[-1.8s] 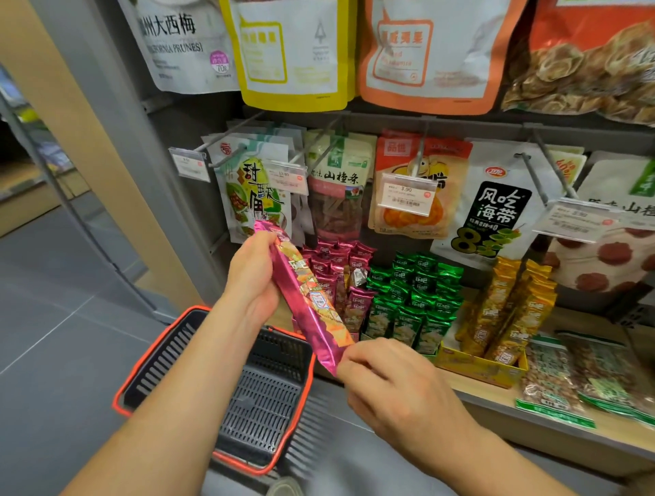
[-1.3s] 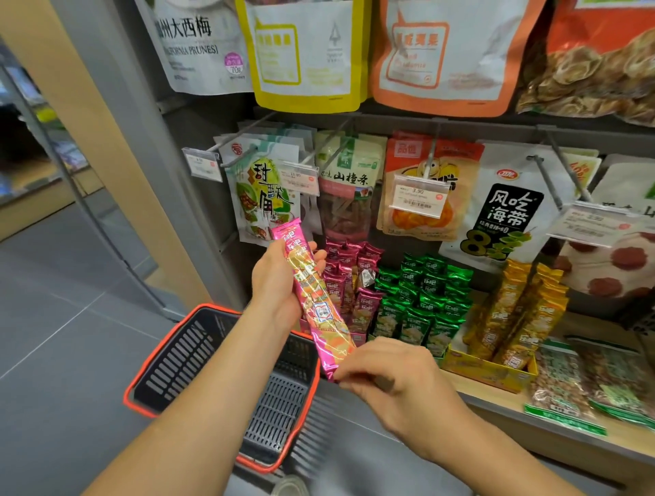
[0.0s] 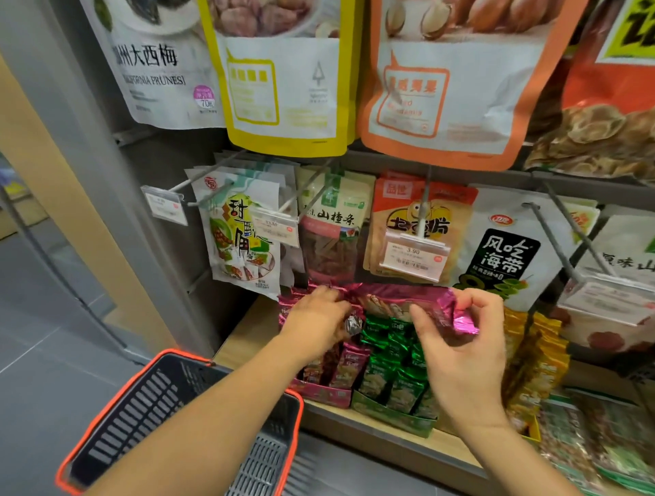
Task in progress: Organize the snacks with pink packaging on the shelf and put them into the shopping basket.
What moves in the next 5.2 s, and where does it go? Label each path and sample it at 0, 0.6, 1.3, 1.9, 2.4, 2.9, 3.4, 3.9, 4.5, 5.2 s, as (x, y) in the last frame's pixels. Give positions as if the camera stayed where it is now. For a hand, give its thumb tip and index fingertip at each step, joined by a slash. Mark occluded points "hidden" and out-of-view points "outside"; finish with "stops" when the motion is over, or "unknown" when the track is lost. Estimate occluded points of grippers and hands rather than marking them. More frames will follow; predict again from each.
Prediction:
torn pink snack pack: hidden hidden hidden hidden (268, 326) (266, 414) (239, 437) (236, 445) (246, 441) (257, 441)
left hand: (347, 329)/(345, 306) (340, 324)/(341, 294) (340, 327)/(347, 313) (347, 305)/(351, 289) (216, 293)/(214, 282) (149, 367)/(170, 380) (132, 493)/(160, 429) (189, 463)/(186, 449) (207, 436)/(209, 416) (248, 386)/(266, 384)
right hand: (413, 311)/(449, 307) (405, 308)/(430, 294) (341, 339)/(355, 327) (342, 346)/(350, 321) (319, 375)/(316, 318) (331, 460)/(330, 410) (289, 462)/(283, 424) (275, 445)/(285, 398) (276, 461)/(279, 437) (308, 393)/(306, 385)

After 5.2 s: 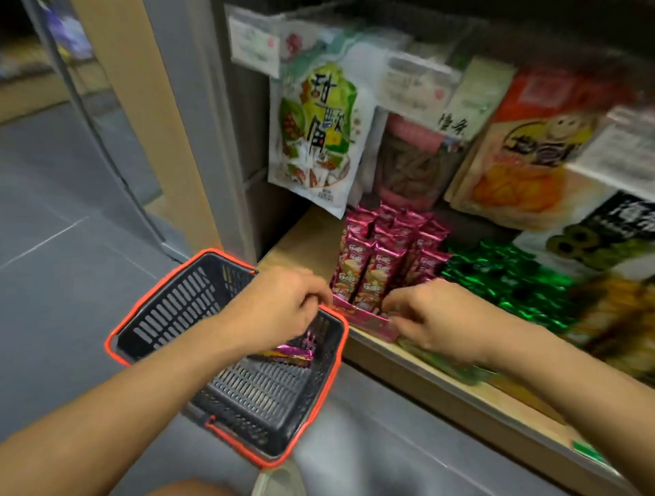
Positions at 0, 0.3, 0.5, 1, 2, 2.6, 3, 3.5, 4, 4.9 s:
pink snack pack: hidden hidden hidden hidden (521, 388) (546, 393) (510, 296) (484, 319) (505, 323) (587, 294)
left hand: (313, 298)/(331, 299) (415, 269)/(425, 254) (426, 252)/(436, 231) (423, 227)/(424, 226) (451, 196)/(453, 193) (461, 205)/(469, 217) (459, 207)/(482, 215) (462, 178)/(422, 179) (534, 272)/(500, 260) (487, 359)/(497, 311)
right hand: (384, 318)/(377, 310) (477, 263)/(466, 253) (443, 262)/(448, 235) (437, 274)/(433, 258) (542, 258)/(445, 248) (507, 311)/(475, 273) (477, 331)/(488, 255) (502, 320)/(452, 303) (546, 281)/(490, 233) outside/(647, 250)

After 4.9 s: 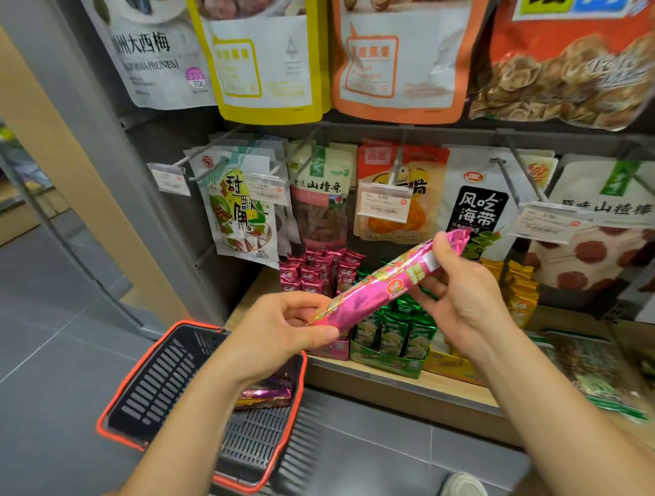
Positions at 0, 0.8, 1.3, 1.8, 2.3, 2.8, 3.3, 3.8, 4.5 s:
pink snack pack: (387, 283) (361, 303) (378, 303) (383, 294) (385, 322) (425, 252) (379, 252) (376, 257) (340, 263)
left hand: (337, 338)/(338, 307) (274, 305)/(294, 294) (331, 313)/(336, 281) (351, 314)/(352, 302) (378, 333)/(365, 331) (343, 270)/(354, 259) (333, 293)/(336, 291) (331, 311)/(349, 298) (324, 303)/(334, 297)
right hand: (432, 234)/(419, 248) (414, 274)/(408, 273) (414, 261)/(396, 277) (405, 257)/(395, 261) (380, 309)/(376, 267) (450, 237)/(463, 207) (405, 259)/(410, 222) (383, 260)/(388, 239) (344, 248)/(344, 242)

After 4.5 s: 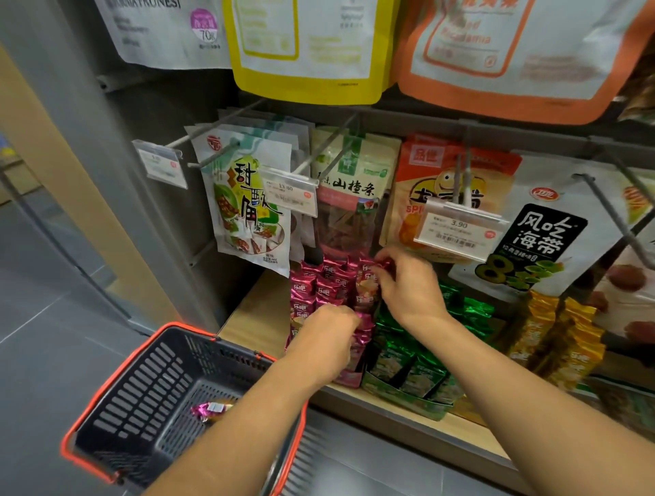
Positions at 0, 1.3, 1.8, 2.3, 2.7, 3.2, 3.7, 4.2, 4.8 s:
pink snack pack: hidden (387, 278) outside outside (373, 469) (343, 384) (322, 379) (291, 363) (294, 339)
left hand: (341, 330)/(353, 322) (360, 343)/(366, 296) (395, 430)/(434, 380) (382, 410)/(359, 360) (312, 315)/(320, 340) (317, 313)/(325, 351) (278, 290)/(291, 323) (253, 277)/(244, 289) (308, 308)/(305, 309)
right hand: (372, 267)/(374, 259) (410, 292)/(401, 266) (427, 370)/(422, 362) (371, 369)/(327, 448) (348, 399)/(364, 432) (342, 386)/(342, 393) (325, 410)/(315, 358) (311, 428)/(332, 382) (310, 420)/(315, 378)

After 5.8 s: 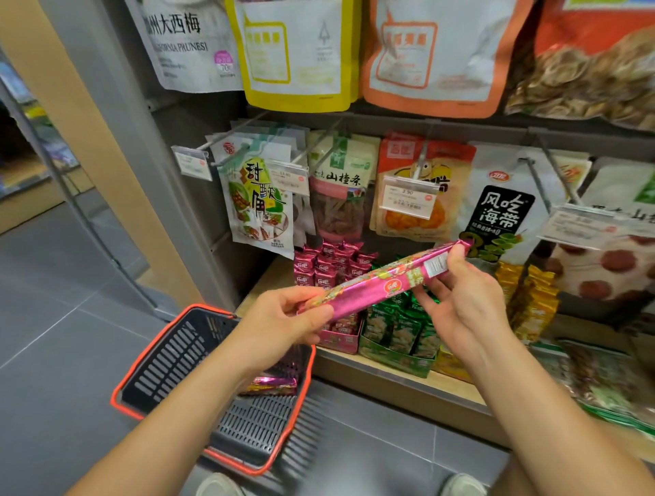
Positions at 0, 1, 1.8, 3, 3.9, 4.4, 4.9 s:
pink snack pack: (381, 283) (345, 285) (353, 293) (405, 318) (404, 230) (375, 253) (365, 249)
left hand: (331, 311)/(334, 293) (270, 259)/(272, 255) (291, 282)/(297, 276) (359, 301)/(378, 304) (365, 272)/(369, 254) (355, 286)/(364, 270) (357, 286)/(364, 269)
right hand: (450, 244)/(434, 253) (416, 284)/(408, 276) (407, 269)/(395, 259) (429, 273)/(419, 262) (422, 234)/(418, 208) (376, 245)/(372, 238) (369, 235)/(364, 226)

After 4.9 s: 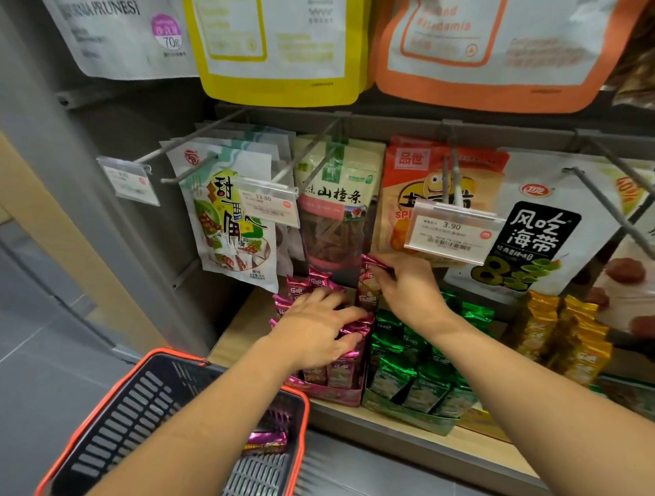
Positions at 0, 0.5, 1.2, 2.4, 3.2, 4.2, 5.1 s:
pink snack pack: (369, 283) (362, 301) hidden hidden hidden hidden hidden
pink snack pack: hidden hidden hidden outside outside (308, 426) (248, 360)
left hand: (361, 332)/(368, 307) (343, 361)/(354, 301) (320, 319)/(352, 288) (274, 330)/(226, 368) (303, 310)/(299, 333) (263, 306)/(256, 278) (246, 299)/(254, 288)
right hand: (374, 266)/(368, 254) (368, 299)/(355, 297) (354, 341)/(367, 286) (283, 327)/(257, 420) (308, 385)/(292, 351) (310, 405)/(291, 400) (292, 478)/(291, 439)

